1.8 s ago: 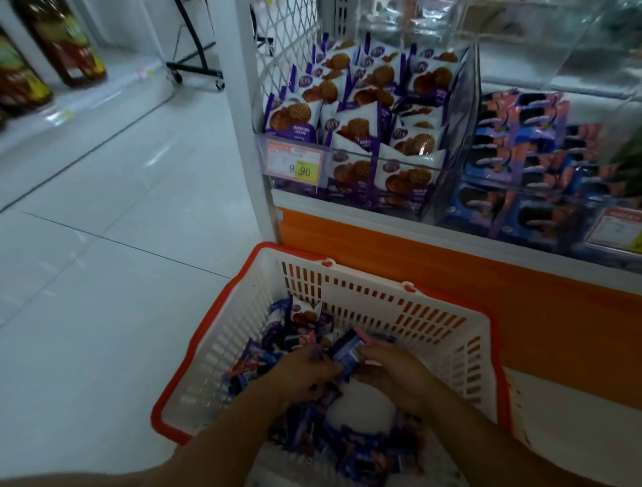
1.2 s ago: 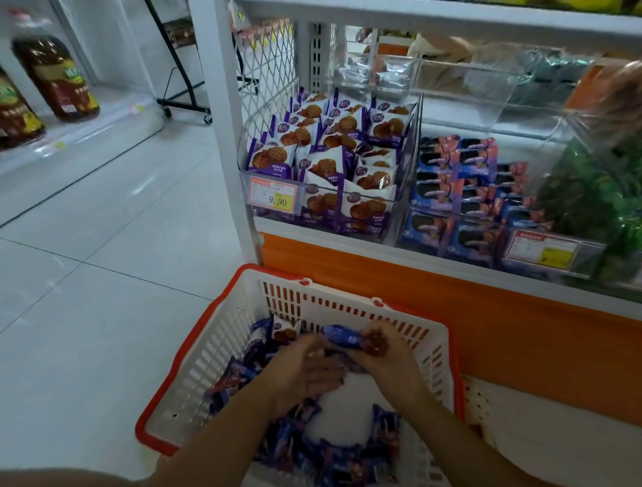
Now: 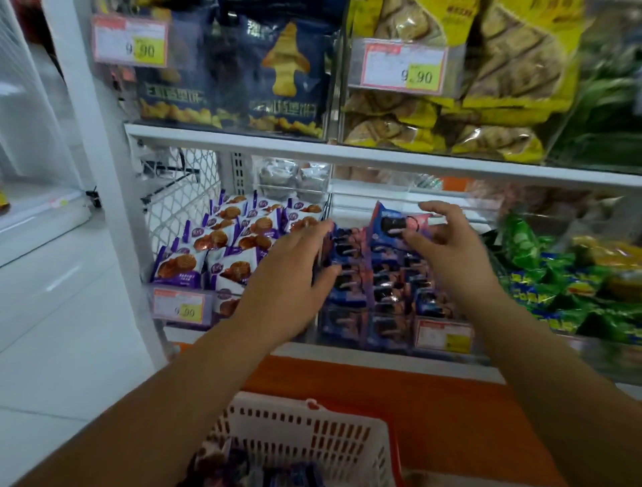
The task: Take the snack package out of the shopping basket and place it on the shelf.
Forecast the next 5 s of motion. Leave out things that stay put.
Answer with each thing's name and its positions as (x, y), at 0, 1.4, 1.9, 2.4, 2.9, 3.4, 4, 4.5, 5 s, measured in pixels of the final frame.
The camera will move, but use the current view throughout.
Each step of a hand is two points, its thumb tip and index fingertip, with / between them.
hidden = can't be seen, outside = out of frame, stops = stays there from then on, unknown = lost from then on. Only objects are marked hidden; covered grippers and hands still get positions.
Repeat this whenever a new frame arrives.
blue and pink cookie packet: (398, 227) (382, 256) (382, 256) (382, 256) (382, 256) (382, 256) (382, 256) hidden hidden
blue and pink cookie packet: hidden hidden outside outside outside (301, 429) (408, 253) (389, 267) (385, 281)
left hand: (339, 263)/(334, 212) outside outside outside outside/(267, 469) (288, 446)/(292, 422) (333, 277)/(324, 234) (329, 278)/(327, 235) outside
right hand: (406, 231)/(415, 210) outside outside outside outside/(292, 471) (310, 446)/(305, 414) (414, 258)/(413, 245) (386, 267)/(388, 247) outside

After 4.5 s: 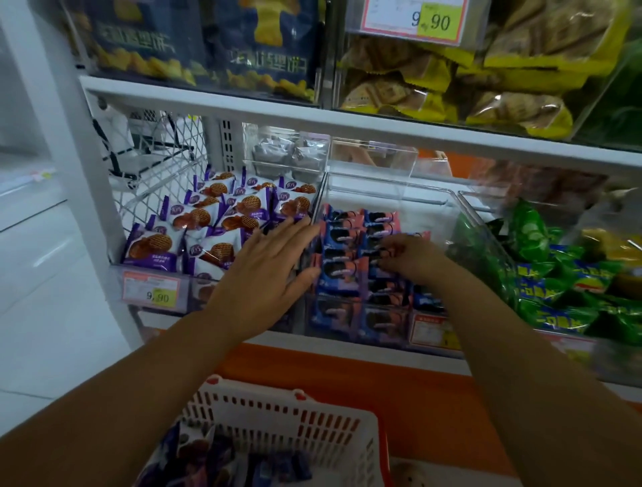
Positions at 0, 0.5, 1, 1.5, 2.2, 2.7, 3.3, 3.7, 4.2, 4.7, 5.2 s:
blue and pink cookie packet: (384, 256) (380, 271) (380, 271) (380, 271) (380, 271) hidden hidden hidden hidden hidden hidden
blue and pink cookie packet: hidden hidden outside outside (311, 389) (397, 273) (388, 274) stops
blue and pink cookie packet: hidden hidden hidden hidden hidden hidden hidden hidden outside outside (271, 482)
left hand: (317, 267)/(317, 218) outside outside outside/(251, 485) (305, 382)/(303, 360) (309, 283)/(317, 242) (284, 319)/(299, 281) outside outside outside outside/(267, 468)
right hand: (381, 256)/(385, 234) outside outside (256, 485)/outside (324, 378)/(324, 356) (406, 274)/(399, 259) (404, 235)/(402, 214) outside outside (237, 481)/(241, 475) (293, 462)/(283, 470)

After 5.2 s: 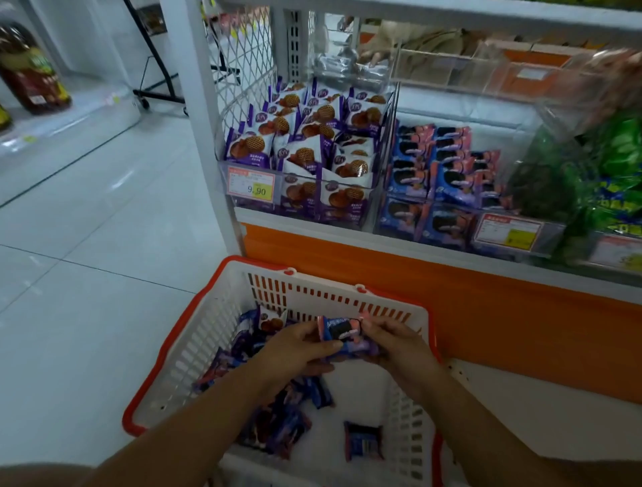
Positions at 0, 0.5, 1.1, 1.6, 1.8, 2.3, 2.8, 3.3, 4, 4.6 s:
blue and pink cookie packet: (346, 336) (409, 220) (405, 190) (411, 198) stops
blue and pink cookie packet: (363, 441) (363, 441) (363, 441) (363, 441) (363, 441) (337, 441) (326, 374) (345, 343) (485, 181) (458, 201)
left hand: (343, 344)/(341, 329) (398, 227)/(405, 204) (360, 222)/(373, 174) (305, 364)/(320, 336) (293, 424)/(307, 407) (291, 423)/(299, 412) (317, 375)/(317, 361) (332, 345)/(335, 336) (381, 220)/(398, 166) (357, 235)/(378, 200)
right hand: (364, 324)/(356, 329) (421, 231)/(421, 209) (407, 194)/(403, 181) (366, 346)/(361, 325) (364, 422)/(358, 395) (334, 455)/(336, 433) (331, 352)/(326, 356) (343, 346)/(339, 330) (482, 187)/(481, 168) (479, 142)/(483, 124)

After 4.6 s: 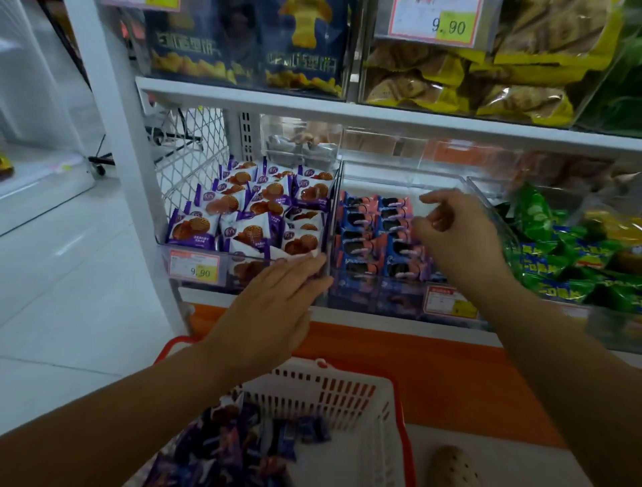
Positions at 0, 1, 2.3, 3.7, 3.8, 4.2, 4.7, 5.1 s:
blue and pink cookie packet: hidden outside (339, 387) (425, 215) stops
blue and pink cookie packet: (313, 430) (313, 430) (313, 430) (313, 430) (313, 430) (313, 430) (305, 433) (273, 436)
left hand: (306, 317)/(324, 280) (233, 485)/(241, 462) (329, 369)/(339, 356) (345, 229)/(349, 195) (333, 254)/(339, 221) outside/(239, 461) outside/(235, 464) (244, 425)/(253, 465)
right hand: (410, 225)/(412, 209) outside (341, 383)/(345, 353) (427, 179)/(427, 164) (403, 196)/(399, 183) (315, 472)/(307, 432) (292, 437)/(317, 430) (263, 446)/(270, 429)

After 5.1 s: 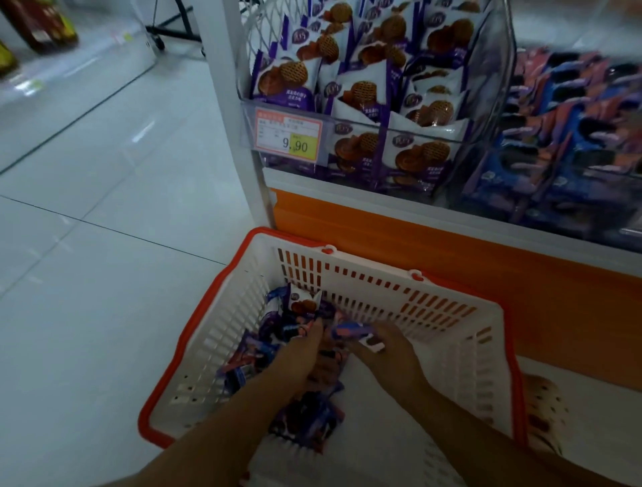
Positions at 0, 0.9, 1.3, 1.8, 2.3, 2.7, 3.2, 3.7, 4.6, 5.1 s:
blue and pink cookie packet: (356, 334) (415, 336) (415, 336) (443, 316) outside (634, 81) (637, 83) stops
blue and pink cookie packet: hidden hidden hidden hidden hidden hidden hidden hidden (365, 330) (486, 268)
left hand: (328, 321)/(336, 356) (393, 329)/(399, 318) (407, 340)/(408, 317) (437, 311)/(435, 290) (545, 80)/(558, 9) (531, 86)/(551, 27) (480, 169)/(490, 118) (290, 381)/(290, 339) (363, 325)/(368, 322) (495, 260)/(496, 244)
right hand: (346, 342)/(353, 328) (406, 332)/(408, 313) (413, 318)/(412, 304) (451, 317)/(447, 284) outside (623, 87)/(637, 73) outside (346, 375)/(356, 346) (379, 332)/(374, 329) (499, 273)/(503, 253)

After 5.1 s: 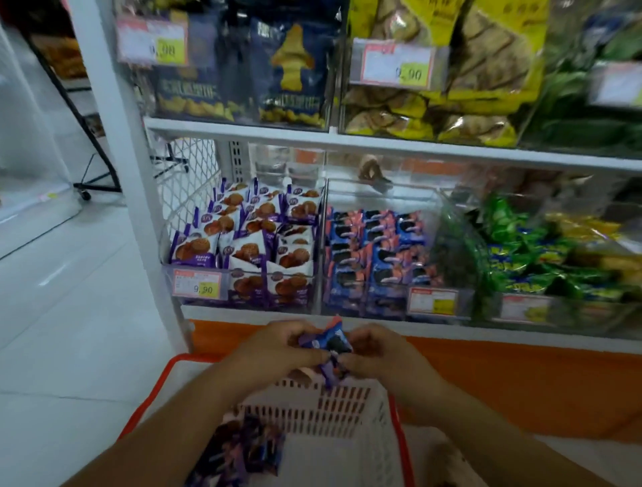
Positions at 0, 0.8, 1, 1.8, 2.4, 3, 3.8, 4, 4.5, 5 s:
blue and pink cookie packet: (330, 349) (414, 237) (411, 238) (411, 237) (411, 237) (411, 237) (411, 237) hidden hidden hidden
blue and pink cookie packet: hidden hidden hidden hidden (278, 459) (273, 407) (362, 306) (405, 244) (415, 241) (411, 238)
left hand: (333, 343)/(334, 333) (330, 265)/(335, 229) (330, 265)/(334, 226) outside/(234, 458) outside/(228, 452) (274, 408)/(278, 399) (343, 287)/(352, 278) (391, 244)/(394, 218) (336, 261)/(336, 219) (325, 269)/(328, 232)
right hand: (341, 351)/(344, 337) (425, 233)/(422, 227) (419, 245)/(414, 228) (290, 477)/(284, 441) outside (283, 409)/(283, 371) (387, 292)/(381, 292) (415, 243)/(409, 232) (428, 234)/(423, 232) (420, 212)/(414, 190)

